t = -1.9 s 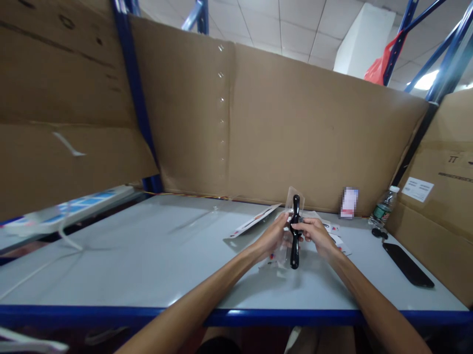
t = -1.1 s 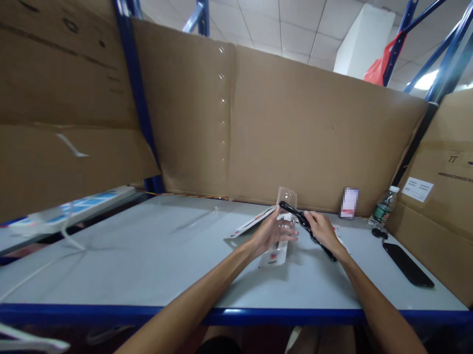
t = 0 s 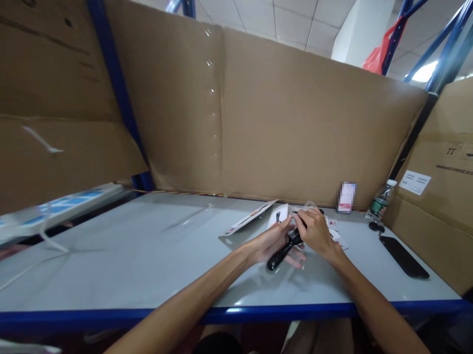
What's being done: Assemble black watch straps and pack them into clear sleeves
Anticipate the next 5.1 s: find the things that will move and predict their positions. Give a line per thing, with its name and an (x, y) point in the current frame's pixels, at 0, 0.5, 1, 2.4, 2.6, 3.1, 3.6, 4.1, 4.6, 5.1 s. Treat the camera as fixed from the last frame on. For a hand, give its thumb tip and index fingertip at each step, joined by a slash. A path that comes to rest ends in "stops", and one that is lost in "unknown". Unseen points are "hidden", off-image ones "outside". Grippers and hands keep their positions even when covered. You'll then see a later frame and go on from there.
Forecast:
black strap-shaped piece: (293, 239) (285, 230) (266, 200) (254, 198) (248, 199) (248, 198) (243, 196) (226, 195) stops
clear plastic blister sleeve: (294, 246) (281, 249) (267, 203) (258, 202) (251, 201) (251, 201) (247, 199) (231, 198) stops
printed backing card: (330, 225) (330, 225) (330, 225) (330, 225) (330, 225) (330, 225) (301, 213) (256, 217) hidden hidden
left hand: (295, 214)/(307, 231) (290, 220)/(297, 223) (269, 197)/(275, 193) (243, 188)/(257, 187) (235, 191)/(250, 187) (235, 191)/(250, 185) (227, 187)/(244, 186) (207, 192)/(225, 187) stops
right hand: (294, 216)/(294, 226) (312, 201)/(311, 208) (322, 201)/(320, 205) (324, 209)/(321, 207) (325, 215)/(323, 213) (319, 222)/(317, 213) (325, 213)/(326, 213) (315, 207)/(320, 212) (309, 211)/(310, 218) unknown

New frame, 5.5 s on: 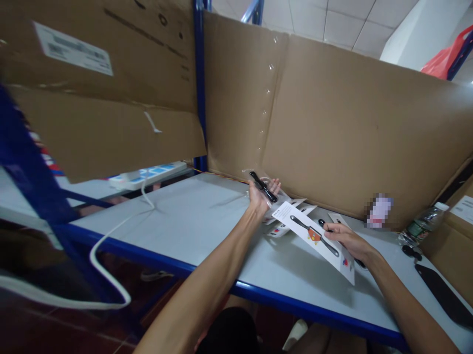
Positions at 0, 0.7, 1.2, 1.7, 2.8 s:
black strap-shaped piece: (262, 187) (267, 188) (286, 189) (277, 188) hidden
clear plastic blister sleeve: (265, 190) (268, 188) (286, 188) (276, 187) hidden
printed backing card: (314, 237) (311, 239) (309, 234) (299, 225) (308, 217)
left hand: (248, 180)/(263, 179) (255, 181)/(269, 179) (280, 190)/(296, 192) (271, 189)/(289, 187) (311, 213)/(313, 210)
right hand: (323, 234)/(326, 238) (315, 233)/(320, 238) (313, 228)/(312, 232) (313, 255)/(302, 236) (341, 215)/(337, 210)

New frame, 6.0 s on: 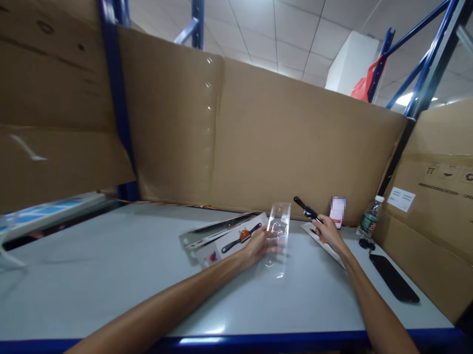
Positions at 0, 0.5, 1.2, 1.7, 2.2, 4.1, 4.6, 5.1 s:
black strap-shaped piece: (310, 212) (284, 232) (274, 239) (297, 228) (296, 241) (274, 245) (256, 226) (233, 219)
clear plastic blister sleeve: (277, 237) (277, 247) (276, 247) (280, 255) (284, 255) (279, 253) (259, 231) (236, 221)
printed backing card: (325, 244) (325, 244) (325, 244) (325, 244) (325, 244) (325, 244) (324, 246) (296, 266)
left hand: (276, 236)/(277, 229) (270, 230)/(275, 233) (272, 228)/(280, 239) (279, 230)/(285, 243) (282, 231)/(290, 246) (268, 227)/(280, 236) (244, 211)/(260, 212) (221, 206)/(233, 208)
right hand: (311, 222)/(316, 226) (291, 239)/(292, 241) (266, 260)/(268, 253) (309, 217)/(308, 223) (309, 212)/(309, 223) (314, 228)/(318, 228) (320, 242)/(325, 242) (289, 253)/(289, 255)

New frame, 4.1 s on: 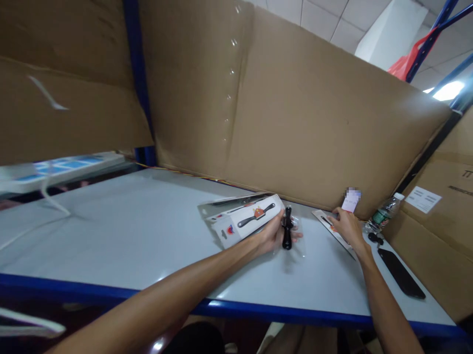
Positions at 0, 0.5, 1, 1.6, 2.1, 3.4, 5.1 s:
black strap-shaped piece: (287, 227) (273, 206) (251, 197) (252, 197) (251, 199) hidden hidden
clear plastic blister sleeve: (293, 235) (275, 211) (254, 199) (254, 198) (252, 199) hidden hidden
printed backing card: (334, 230) (337, 236) (313, 256) (308, 259) (296, 264) (275, 221) (309, 233)
left hand: (284, 209)/(294, 219) (262, 190)/(278, 194) (240, 182)/(252, 186) (241, 183)/(251, 188) (242, 185)/(251, 190) (269, 196)/(280, 200) unknown
right hand: (328, 217)/(331, 217) (330, 231)/(335, 231) (311, 238)/(309, 239) (307, 241)/(303, 241) (299, 242)/(295, 240) (287, 240)/(292, 253) (296, 224)/(294, 234)

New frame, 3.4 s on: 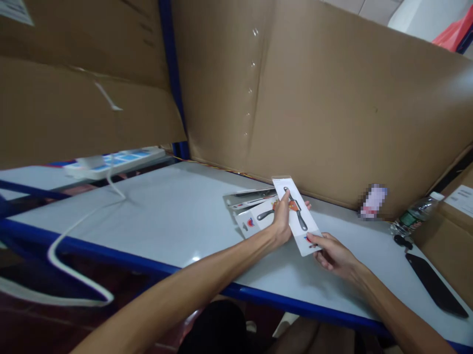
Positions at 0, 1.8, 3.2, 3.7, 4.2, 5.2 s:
printed backing card: (257, 217) (257, 217) (257, 203) (234, 200) (236, 203) (236, 203)
printed backing card: (297, 214) (318, 226) (329, 225) stops
carded blister package: (248, 198) (248, 198) (237, 188) (214, 188) stops
carded blister package: hidden hidden (233, 204) (215, 200) (209, 200) (209, 200)
right hand: (305, 234)/(310, 248) (315, 219)/(312, 229) (326, 222)/(332, 229) unknown

